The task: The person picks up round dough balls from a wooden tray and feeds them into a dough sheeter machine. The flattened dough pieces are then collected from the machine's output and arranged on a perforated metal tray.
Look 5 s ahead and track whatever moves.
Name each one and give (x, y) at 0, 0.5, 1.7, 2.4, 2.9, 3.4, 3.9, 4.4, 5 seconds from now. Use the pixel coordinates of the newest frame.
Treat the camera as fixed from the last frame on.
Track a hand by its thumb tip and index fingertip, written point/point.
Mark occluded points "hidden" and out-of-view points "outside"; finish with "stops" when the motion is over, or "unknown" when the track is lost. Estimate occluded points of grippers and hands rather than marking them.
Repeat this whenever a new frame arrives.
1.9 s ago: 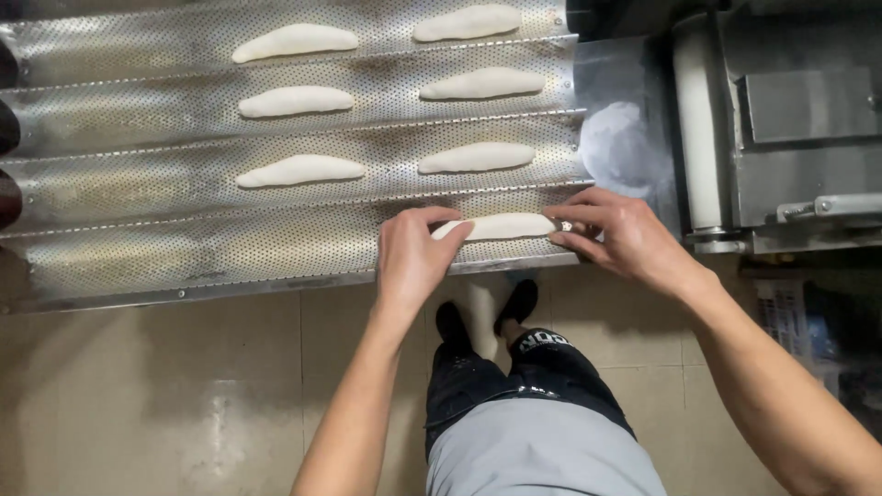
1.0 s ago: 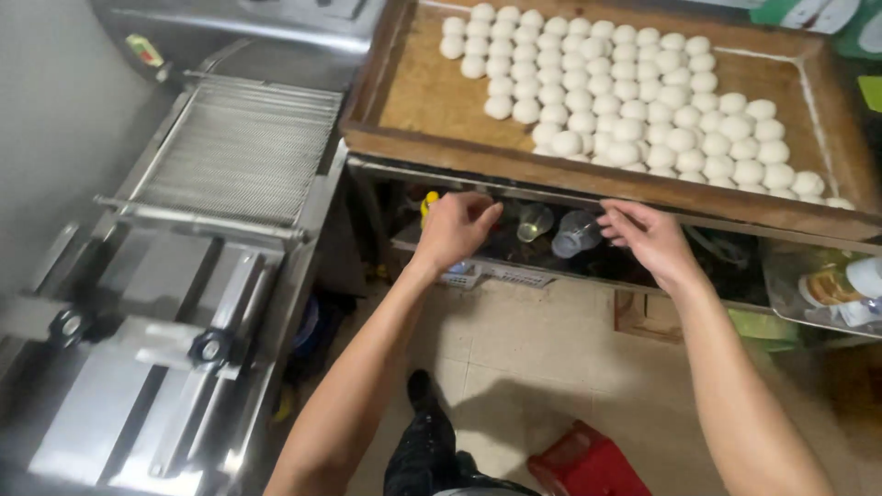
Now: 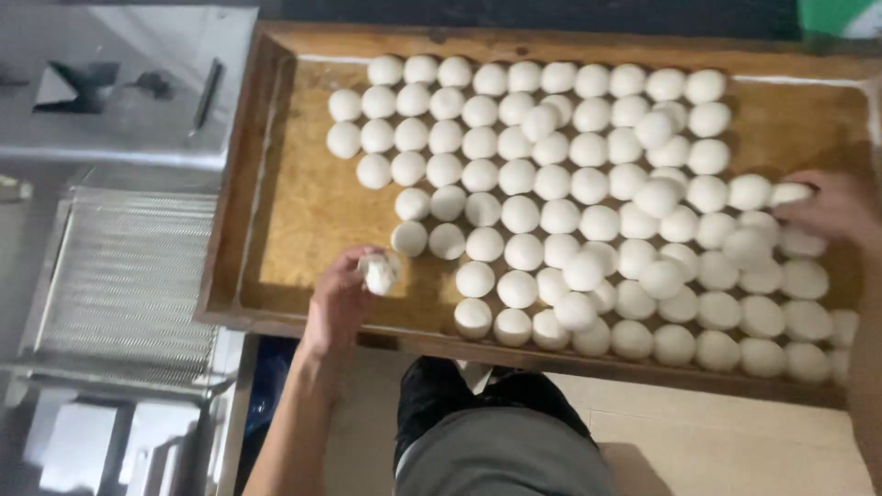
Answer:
round dough ball: (790, 194) (562, 120) hidden hidden hidden hidden hidden hidden hidden
round dough ball: (379, 273) (396, 250) (115, 160) hidden hidden hidden hidden hidden hidden
round dough ball: (446, 241) (420, 240) (47, 96) hidden hidden hidden hidden hidden hidden
round dough ball: (706, 87) hidden hidden hidden (699, 77) (727, 56) (135, 87) hidden hidden
round dough ball: (345, 105) (345, 105) (345, 105) (345, 105) (343, 111) (241, 156) (118, 209) (88, 146) (47, 96)
round dough ball: (343, 139) (343, 139) (343, 139) (343, 139) (343, 139) (345, 129) (89, 163) (33, 107) hidden
left hand: (365, 273)/(378, 261) (395, 258)/(388, 245) (52, 167)/(105, 130) (142, 127)/(185, 116) (349, 119)/(337, 107) (364, 132)/(352, 133) (96, 168)/(118, 156) (28, 117)/(76, 108) (1, 132)/(60, 105)
right hand: (779, 210)/(784, 182) (584, 102)/(581, 101) (59, 86)/(57, 79) (159, 23)/(180, 16) (670, 78)/(697, 71) (695, 48)/(694, 37) (134, 94)/(124, 59) (55, 113)/(52, 90) (54, 111)/(35, 78)

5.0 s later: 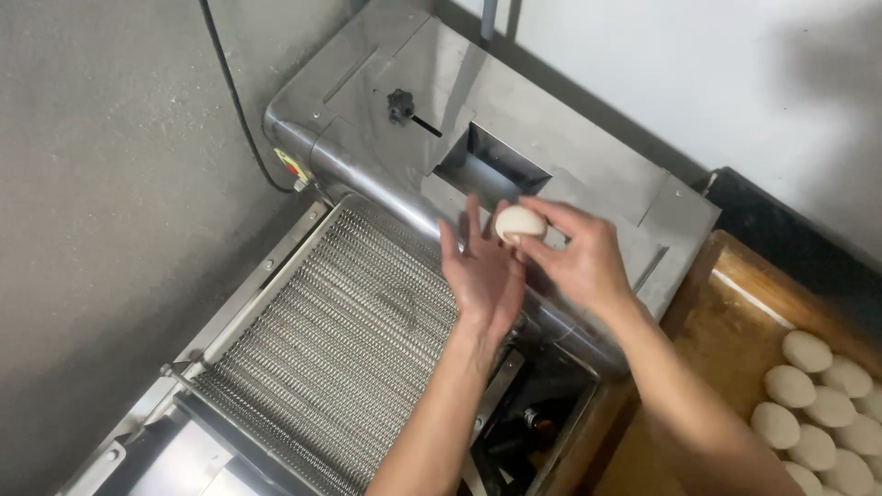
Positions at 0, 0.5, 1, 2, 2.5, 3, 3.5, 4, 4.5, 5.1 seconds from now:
left hand: (433, 221)/(475, 197) (366, 404)/(405, 369) outside unknown
right hand: (506, 237)/(515, 194) (669, 304)/(654, 285) outside outside outside outside outside unknown

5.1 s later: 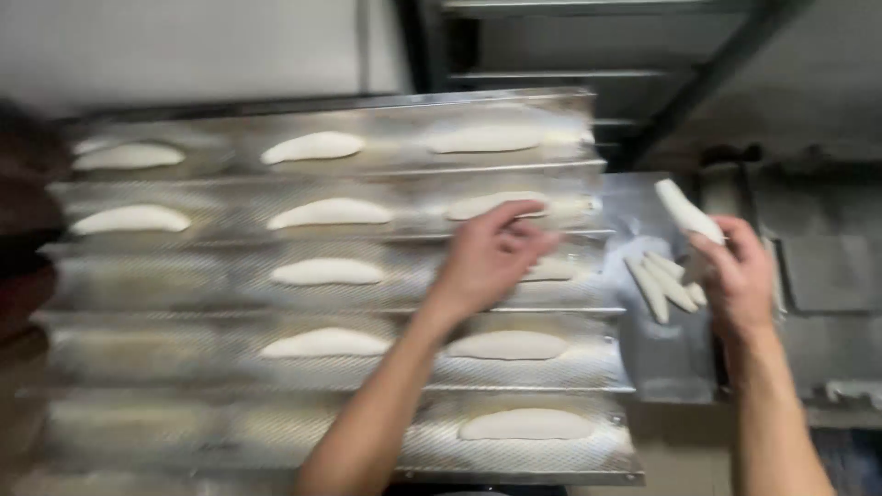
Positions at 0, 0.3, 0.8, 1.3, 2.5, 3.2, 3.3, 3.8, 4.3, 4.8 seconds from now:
shaped dough log: (689, 215) (339, 278) (125, 268) stops
shaped dough log: hidden hidden hidden (663, 270) (110, 339) stops
shaped dough log: hidden hidden hidden hidden hidden (660, 276) (663, 273) (508, 347) (106, 406) (114, 415)
left hand: (554, 243)/(545, 211) (309, 269)/(327, 257) (110, 260)/(98, 266) (326, 252)/(318, 242) (102, 323)/(90, 314) (375, 284)/(374, 266) (464, 281)/(466, 263) (479, 347)/(486, 324) (83, 398)/(81, 387) (79, 396)/(74, 380)
right hand: (697, 239)/(702, 228) (350, 294)/(337, 257) (197, 269)/(208, 247) (670, 267)/(682, 278) (152, 356)/(136, 340) (671, 298)/(669, 270) (670, 287)/(674, 277) (545, 387)/(528, 330) (164, 417)/(155, 401) (569, 280)/(570, 256)

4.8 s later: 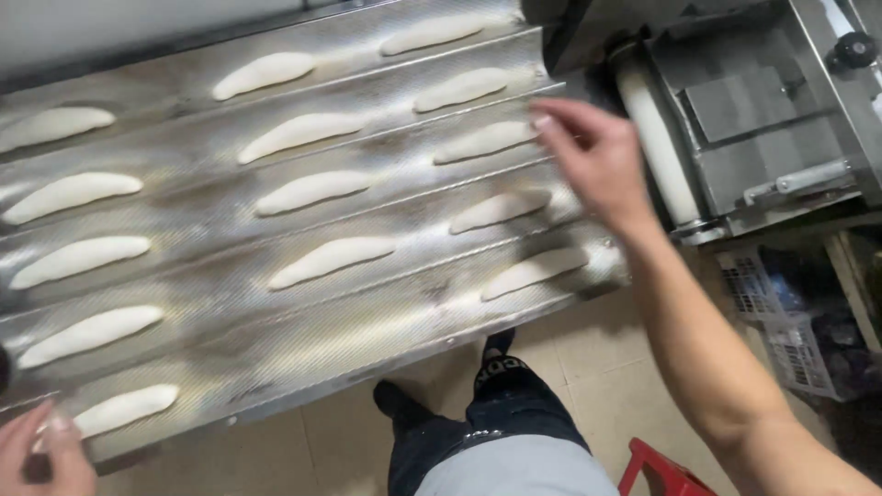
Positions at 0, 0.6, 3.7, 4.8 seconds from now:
shaped dough log: hidden (597, 159) outside hidden
left hand: (64, 419)/(52, 403) (556, 175)/(547, 162) outside outside
right hand: (538, 123)/(532, 106) (595, 149)/(594, 150) unknown

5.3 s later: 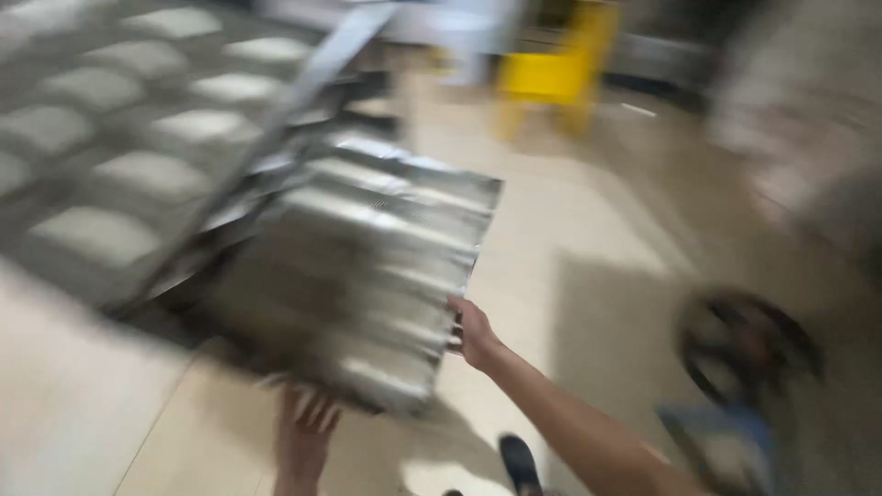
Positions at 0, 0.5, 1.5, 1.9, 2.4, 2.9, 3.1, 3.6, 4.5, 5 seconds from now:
perforated metal tray: (351, 276) outside outside hidden hidden hidden hidden hidden hidden hidden
left hand: (289, 393)/(299, 392) (650, 466)/(599, 442) unknown
right hand: (451, 297)/(442, 309) outside unknown

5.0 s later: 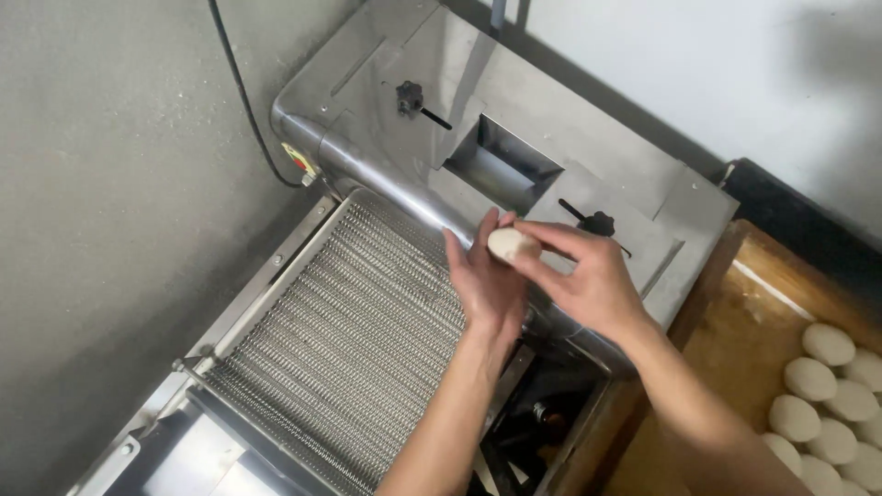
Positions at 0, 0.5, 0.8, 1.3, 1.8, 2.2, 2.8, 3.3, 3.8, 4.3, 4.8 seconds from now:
round dough ball: outside outside outside outside outside (524, 179) hidden hidden hidden hidden hidden
round dough ball: (809, 379) (809, 379) (809, 379) (759, 331) (644, 344) (518, 357) (502, 279) (492, 169) hidden hidden hidden
round dough ball: (828, 343) (828, 343) (828, 343) (828, 343) (847, 369) (522, 298) (485, 172) hidden hidden hidden hidden
left hand: (444, 232)/(501, 210) (550, 335)/(579, 304) (787, 401)/(753, 354) (751, 323)/(735, 303) (863, 387)/(840, 354) (518, 299)/(523, 280) (436, 246)/(500, 229) (442, 263)/(478, 235) outside outside outside
right hand: (513, 244)/(514, 215) (629, 198)/(634, 168) outside outside outside (515, 193)/(525, 163) (482, 172)/(490, 144) (481, 194)/(496, 163) (543, 417)/(541, 375) outside outside

